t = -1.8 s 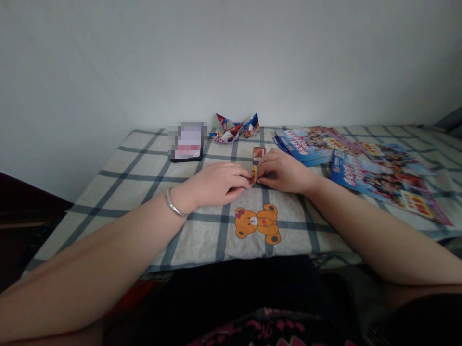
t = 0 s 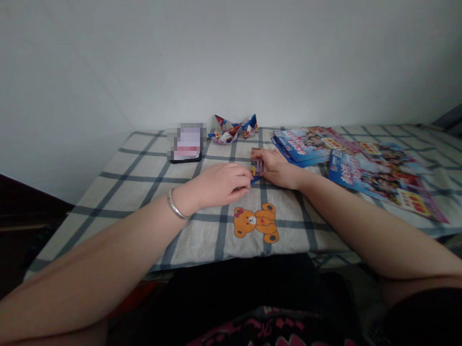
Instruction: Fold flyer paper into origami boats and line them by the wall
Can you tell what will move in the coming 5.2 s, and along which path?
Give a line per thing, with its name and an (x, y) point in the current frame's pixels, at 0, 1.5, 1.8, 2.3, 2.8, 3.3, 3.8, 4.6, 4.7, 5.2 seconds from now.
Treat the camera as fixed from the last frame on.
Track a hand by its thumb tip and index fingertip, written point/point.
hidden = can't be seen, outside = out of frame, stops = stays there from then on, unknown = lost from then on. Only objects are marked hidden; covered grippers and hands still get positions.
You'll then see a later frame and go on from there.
left hand: (247, 190)/(248, 191) (247, 184)/(243, 181) (247, 187)/(250, 165) (247, 185)/(241, 177) (234, 169)/(235, 168) (242, 189)/(253, 185) (242, 193)/(252, 192) (244, 195)/(257, 187) stops
right hand: (264, 174)/(250, 161) (257, 173)/(254, 148) (257, 172)/(250, 147) (264, 159)/(260, 136) (262, 165)/(259, 168) (265, 179)/(261, 182) (259, 183)/(259, 185) (257, 180)/(258, 179) (256, 180)/(257, 176) (257, 182)/(248, 159)

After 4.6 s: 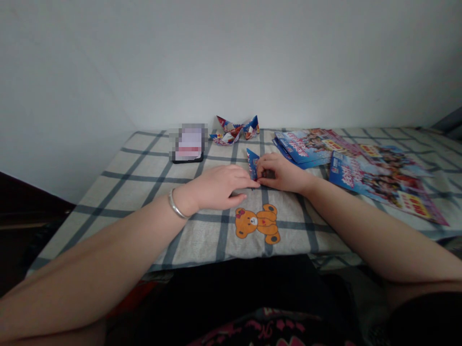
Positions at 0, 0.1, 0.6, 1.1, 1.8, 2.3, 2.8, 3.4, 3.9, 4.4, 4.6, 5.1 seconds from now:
folded colorful flyer paper: (253, 167) (253, 167) (255, 167) (256, 167) (254, 169) (249, 169) (249, 165) (252, 165) (252, 165) (253, 167) (253, 171) (251, 178)
left hand: (245, 195)/(258, 188) (245, 196)/(258, 189) (246, 196)/(256, 189) (250, 196)/(252, 193) (249, 192)/(248, 193) (245, 179)/(243, 165) (248, 179)/(248, 152) (252, 179)/(253, 149) (247, 174)/(250, 140) (243, 168)/(254, 149) (241, 169)/(252, 157) (237, 174)/(252, 170)
right hand: (257, 181)/(259, 180) (257, 181)/(257, 176) (257, 183)/(249, 160) (259, 181)/(249, 155) (263, 176)/(252, 156) (258, 176)/(248, 156) (253, 175)/(247, 142) (253, 171)/(244, 146) (257, 171)/(244, 144) (260, 166)/(244, 153) (262, 166)/(246, 160) (264, 171)/(247, 171)

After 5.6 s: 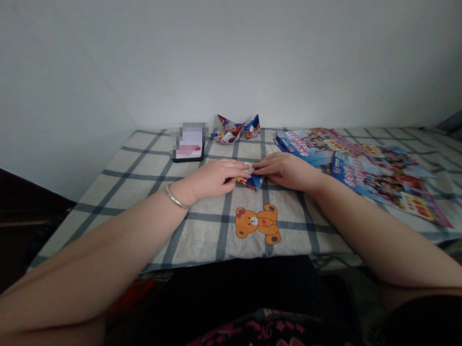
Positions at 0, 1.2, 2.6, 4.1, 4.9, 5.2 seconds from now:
left hand: (235, 178)/(251, 178) (246, 198)/(257, 186) (243, 193)/(251, 177) (243, 187)/(244, 179) (241, 185)/(243, 183) (241, 184)/(240, 183)
right hand: (266, 174)/(250, 175) (266, 176)/(261, 177) (264, 179)/(263, 174) (259, 185)/(260, 180) (258, 187)/(259, 181) (259, 183)/(256, 182)

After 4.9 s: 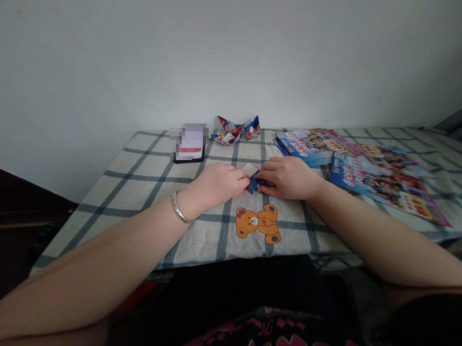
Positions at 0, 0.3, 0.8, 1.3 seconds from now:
right hand: (258, 188)/(259, 182) (259, 183)/(256, 182) (263, 179)/(259, 182) (265, 175)/(263, 177)

